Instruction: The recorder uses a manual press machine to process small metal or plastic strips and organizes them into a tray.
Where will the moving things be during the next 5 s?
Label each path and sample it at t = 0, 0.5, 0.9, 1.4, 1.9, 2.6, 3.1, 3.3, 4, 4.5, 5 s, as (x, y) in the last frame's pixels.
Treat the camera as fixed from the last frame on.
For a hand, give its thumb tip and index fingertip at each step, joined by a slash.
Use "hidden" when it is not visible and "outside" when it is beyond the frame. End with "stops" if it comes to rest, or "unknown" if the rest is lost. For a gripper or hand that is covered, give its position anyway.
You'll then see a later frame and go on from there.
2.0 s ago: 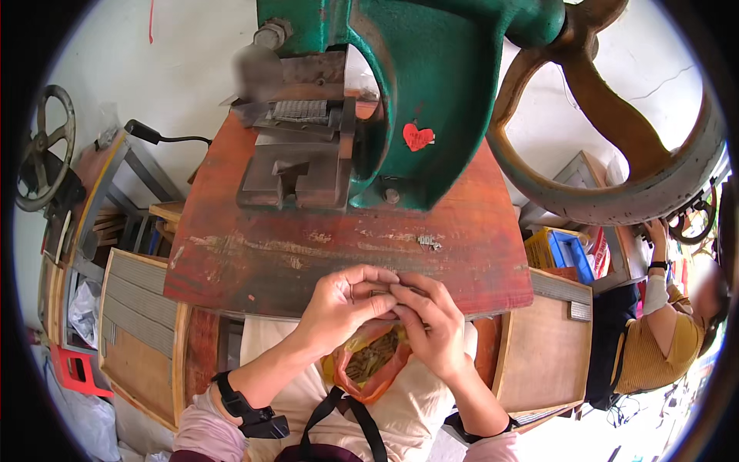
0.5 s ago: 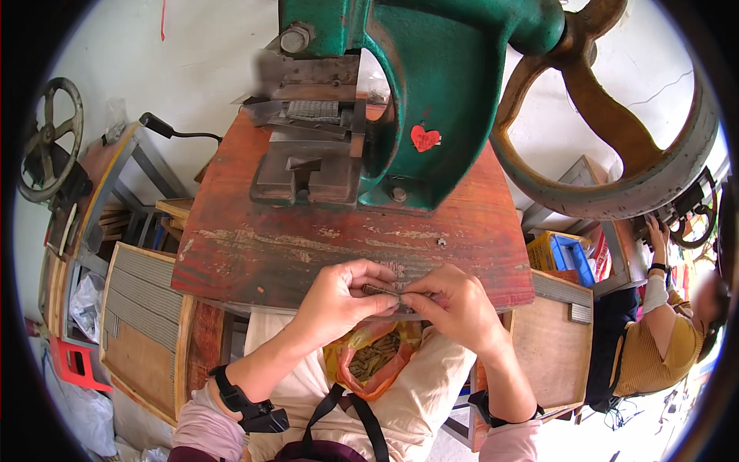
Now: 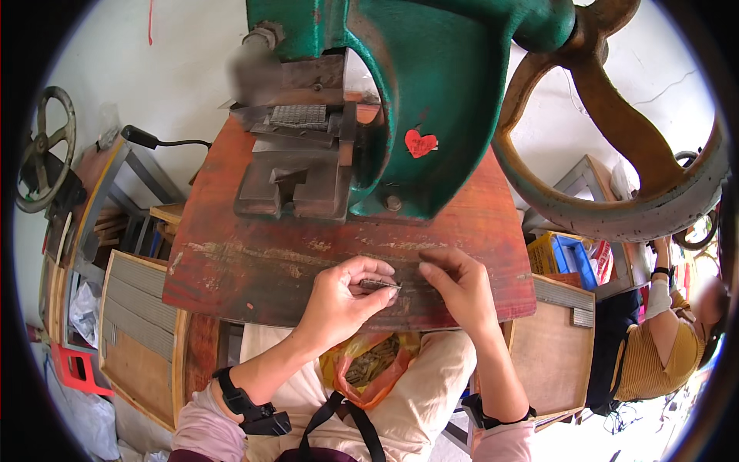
thin row of small metal pieces: (378, 284) (371, 287) (358, 308) (350, 322) (356, 325) (362, 331) (362, 330) (363, 323) (362, 293) (369, 305) (361, 321)
left hand: (392, 291)/(391, 273) (381, 295)/(381, 275) (366, 316)/(365, 294) (365, 328)/(358, 297) (372, 331)/(365, 299) (381, 337)/(373, 301) (379, 336)/(371, 303) (380, 329)/(372, 295) (373, 301)/(377, 286) (376, 309)/(379, 287) (381, 328)/(377, 303)
right hand: (424, 269)/(424, 256) (428, 253)/(433, 245) (421, 289)/(414, 277) (385, 323)/(375, 300) (390, 326)/(381, 301) (404, 348)/(385, 318) (398, 338)/(392, 320) (398, 339)/(391, 317) (446, 249)/(453, 242) (403, 298)/(401, 301) (400, 318)/(400, 319)

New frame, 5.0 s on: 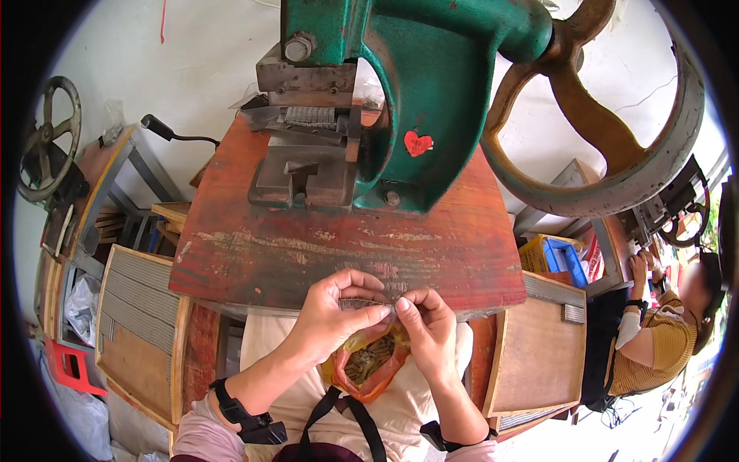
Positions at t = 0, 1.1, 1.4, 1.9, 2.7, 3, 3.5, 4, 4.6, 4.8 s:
flat dark metal guide bar: (298, 133) (298, 133) (298, 133) (298, 133) (298, 133) (298, 133) (298, 133) (313, 138) stops
thin row of small metal pieces: (364, 304) (355, 306) (354, 311) (353, 318) (349, 317) (351, 313) (340, 259) (372, 247) (384, 255) (382, 257)
left hand: (383, 309)/(379, 287) (375, 313)/(369, 295) (371, 318)/(365, 299) (367, 328)/(358, 309) (367, 325)/(356, 296) (366, 321)/(356, 288) (314, 268)/(314, 256) (306, 141)/(281, 119) stops
right hand: (401, 300)/(400, 303) (425, 261)/(428, 254) (418, 275)/(421, 265) (388, 317)/(384, 300) (380, 328)/(375, 310) (377, 327)/(376, 313) (372, 273)/(376, 264) (392, 253)/(396, 245) (403, 265)/(408, 261) (401, 266)/(406, 261)

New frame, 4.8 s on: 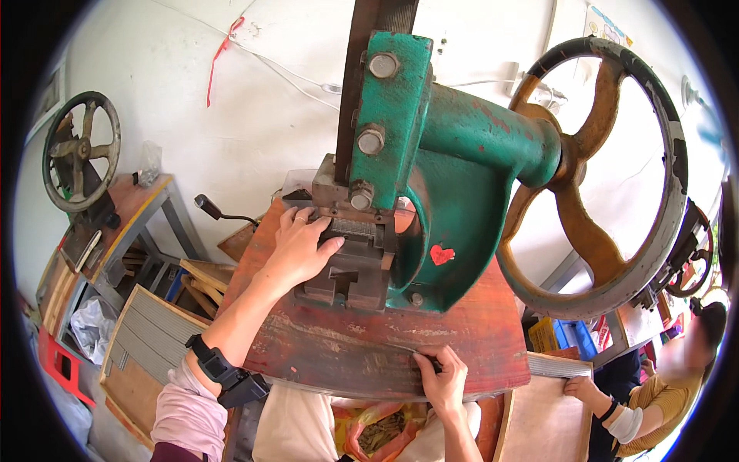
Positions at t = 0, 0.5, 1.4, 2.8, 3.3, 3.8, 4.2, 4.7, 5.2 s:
large spoked press handwheel: (588, 176) (588, 176) (588, 176) (588, 176) (588, 176) (588, 176) (588, 176) (588, 176) (610, 176)
thin row of small metal pieces: (404, 348) (405, 351) (350, 242) hidden hidden hidden hidden hidden hidden
left hand: (340, 244)/(326, 220) (343, 243)/(328, 221) (332, 244)/(323, 228) (339, 245)/(332, 223) (339, 244)/(331, 222) (338, 245)/(328, 222) (341, 246)/(328, 223) (346, 244)/(332, 222) (345, 241)/(343, 237)
right hand: (421, 356)/(425, 352) (420, 356)/(424, 352) (375, 244)/(380, 238) (435, 347)/(438, 340) (440, 354)/(442, 350) (439, 355)/(441, 351) (438, 356)/(440, 351) (645, 192)/(688, 174) (660, 139)/(667, 172)

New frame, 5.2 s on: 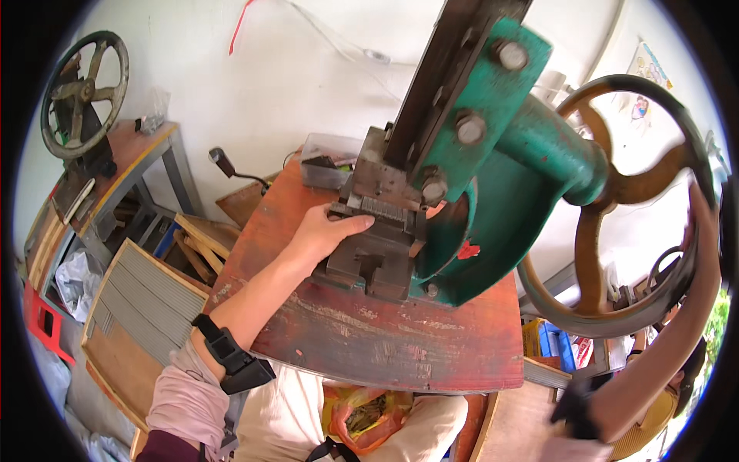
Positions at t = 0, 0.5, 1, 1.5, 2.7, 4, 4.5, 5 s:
large spoked press handwheel: (615, 202) (607, 206) (609, 205) (604, 198) (605, 202) (596, 203) stops
flat dark metal guide bar: (374, 224) (369, 225) (371, 224) (363, 217) (300, 313) stops
block of ribbed grey strips: (385, 209) (385, 209) (385, 209) (385, 209) (389, 223) (368, 420) (205, 389) (93, 321)
left hand: (366, 221)/(360, 215) (366, 221)/(358, 218) (365, 223)/(357, 214) (354, 206)/(327, 189) (378, 244)/(379, 211) (360, 404)/(370, 413) (259, 374)/(264, 369) (110, 339)/(104, 331)
right hand: (677, 191)/(675, 220) (659, 257)/(648, 266) (580, 299)/(580, 297) (674, 171)/(680, 188) (671, 148)/(684, 156) (442, 333)/(458, 324) (461, 335)/(467, 328) (454, 332)/(464, 327)

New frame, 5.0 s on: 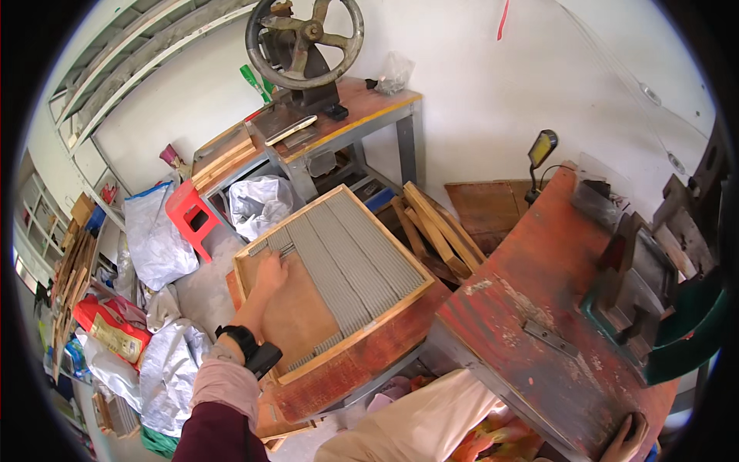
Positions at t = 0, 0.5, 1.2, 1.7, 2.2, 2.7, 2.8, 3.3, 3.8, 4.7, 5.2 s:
flat dark metal guide bar: (551, 340) (551, 340) (551, 340) (551, 340) (551, 340) (551, 340) (551, 340) (551, 340) (551, 340) (551, 340) (640, 275)
block of ribbed grey strips: hidden hidden (297, 283) (289, 291) (481, 353) (589, 413) (588, 411) (592, 408) (602, 402) (644, 261) (647, 259)
small dark metal block: hidden hidden hidden hidden hidden (623, 439) (616, 440) (613, 421) (621, 420) (665, 283) (668, 282)
left hand: (287, 264)/(284, 255) (285, 255)/(283, 242) (293, 294)/(290, 275) (291, 294)/(285, 289) (463, 380)/(485, 345) (569, 416)/(587, 395) (567, 415)/(585, 394) (567, 418)/(615, 372) (575, 409)/(623, 364) (556, 317)/(561, 291) (625, 273)/(627, 255)
right hand: (633, 414)/(638, 414) (634, 418)/(638, 418) (635, 416)/(639, 417) (632, 418)/(634, 416) (626, 416)/(630, 413) (614, 427)/(630, 415) (596, 433)/(629, 408) (584, 423)/(616, 389) (592, 419)/(627, 384) (650, 275)/(681, 254) (653, 278)/(680, 260)

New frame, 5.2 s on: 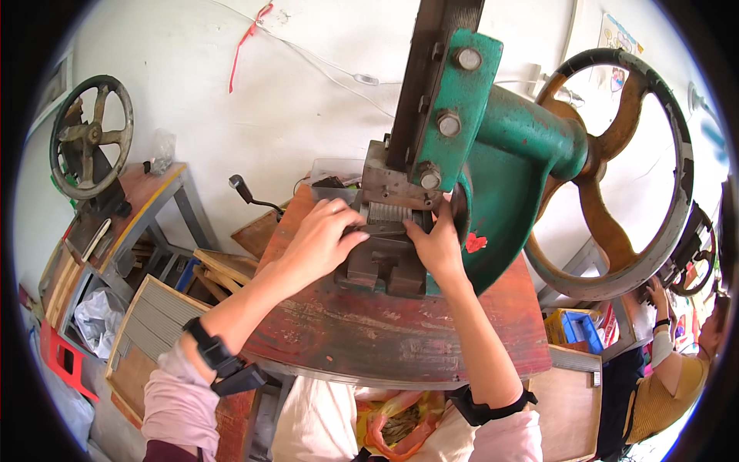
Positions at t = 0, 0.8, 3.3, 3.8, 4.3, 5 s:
left hand: (361, 238)/(355, 224) (374, 227)/(364, 204) (381, 229)/(376, 239) (382, 228)/(377, 233) (380, 218)/(377, 226) (381, 225)/(375, 227)
right hand: (406, 223)/(434, 194) (676, 227)/(682, 199) (681, 190)/(675, 197) (597, 276)/(607, 271) (692, 204)/(678, 222) (596, 266)/(601, 269)

